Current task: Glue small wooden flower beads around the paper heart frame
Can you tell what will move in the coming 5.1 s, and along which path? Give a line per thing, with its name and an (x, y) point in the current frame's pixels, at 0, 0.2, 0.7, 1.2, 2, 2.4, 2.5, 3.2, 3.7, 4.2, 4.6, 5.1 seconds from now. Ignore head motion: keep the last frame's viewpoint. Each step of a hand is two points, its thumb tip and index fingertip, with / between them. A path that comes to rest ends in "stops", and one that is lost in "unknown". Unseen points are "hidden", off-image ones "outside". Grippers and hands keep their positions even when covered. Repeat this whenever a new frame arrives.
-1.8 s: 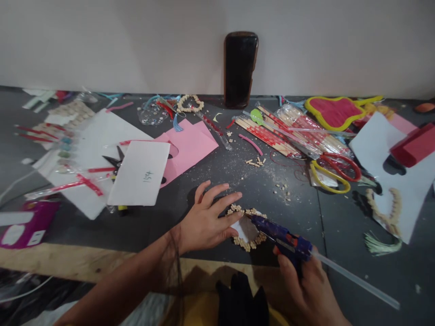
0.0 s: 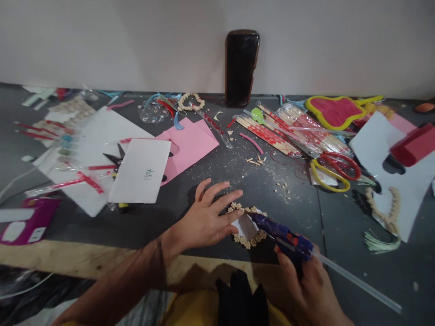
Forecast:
blue hot glue gun: (292, 242) (290, 241) (299, 244) (334, 210) (321, 208) stops
right hand: (283, 256)/(282, 242) (281, 255)/(282, 237) (289, 256)/(285, 243) (329, 217)/(320, 219) (254, 211)/(249, 205) (252, 210)/(249, 208) (252, 210)/(249, 207) (250, 210)/(247, 208) (252, 210)/(246, 205) (252, 210)/(247, 209) stops

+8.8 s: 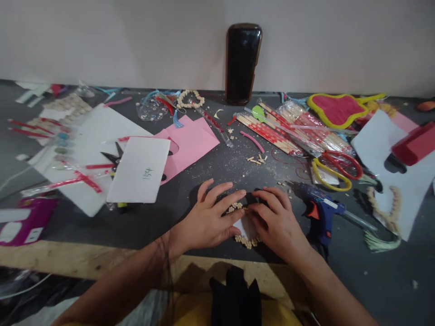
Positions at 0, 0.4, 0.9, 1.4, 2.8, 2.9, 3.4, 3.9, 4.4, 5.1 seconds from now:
left hand: (241, 231)/(244, 212) (241, 231)/(244, 213) (238, 230)/(244, 220) (249, 239)/(249, 215) (248, 239)/(249, 215) (248, 239)/(249, 214) (248, 241)/(250, 215) (239, 214)/(242, 213) (244, 209)/(252, 197) (246, 214)/(257, 197)
right hand: (255, 211)/(247, 209) (255, 213)/(248, 206) (292, 225)/(282, 217) (294, 228)/(284, 220) (273, 223)/(254, 211) (272, 222)/(254, 211) (268, 222)/(253, 212) (264, 223)/(251, 212) (264, 222)/(250, 213) (262, 217)/(259, 208)

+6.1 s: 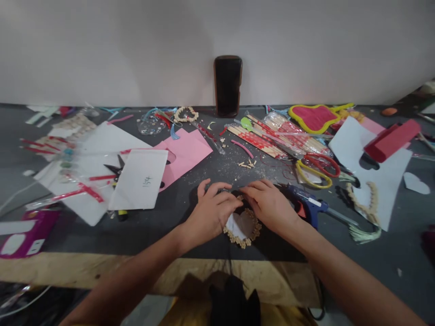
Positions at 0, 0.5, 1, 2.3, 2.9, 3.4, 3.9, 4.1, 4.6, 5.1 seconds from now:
blue hot glue gun: (309, 206) (309, 206) (309, 206) (309, 206) (309, 206) (309, 206) (309, 203) (311, 197) (310, 204) (312, 198)
left hand: (231, 205)/(242, 207) (226, 201)/(231, 204) (221, 204)/(224, 210) (204, 201)/(207, 207) (216, 209)/(216, 215) (196, 213)/(197, 222) (188, 226)/(193, 226) (163, 242)/(169, 236) (215, 247)/(222, 230) (236, 235)/(241, 215)
right hand: (248, 195)/(239, 192) (245, 201)/(242, 202) (241, 202)/(241, 201) (244, 212)/(240, 208) (247, 216)/(241, 206) (300, 231)/(305, 218) (302, 220)/(317, 207) (306, 217)/(319, 201) (294, 220)/(292, 202) (255, 212)/(249, 209)

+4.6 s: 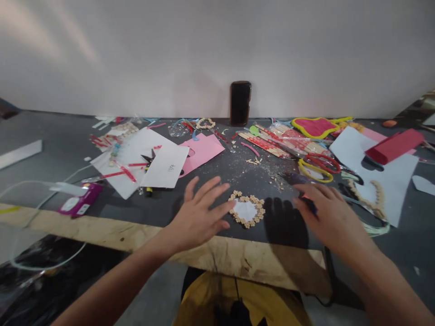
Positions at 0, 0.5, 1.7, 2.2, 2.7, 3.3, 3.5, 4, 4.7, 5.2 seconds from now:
left hand: (223, 217)/(230, 203) (241, 216)/(247, 199) unknown
right hand: (293, 198)/(292, 188) (259, 197)/(253, 197) (253, 198)/(250, 197) (252, 199)/(251, 198) (265, 193)/(260, 189) (258, 199)/(254, 193) (249, 198)/(243, 196) stops

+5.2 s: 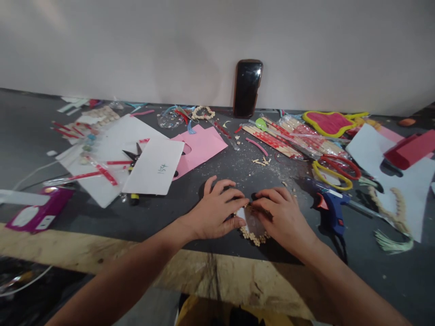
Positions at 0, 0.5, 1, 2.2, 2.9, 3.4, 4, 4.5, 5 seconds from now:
left hand: (249, 222)/(249, 202) (247, 224)/(250, 205) (246, 224)/(250, 205) (243, 208)/(245, 204) (241, 202)/(242, 204) (233, 211)/(238, 206) (242, 211)/(242, 210) (244, 207)/(241, 206) (241, 210)/(240, 208)

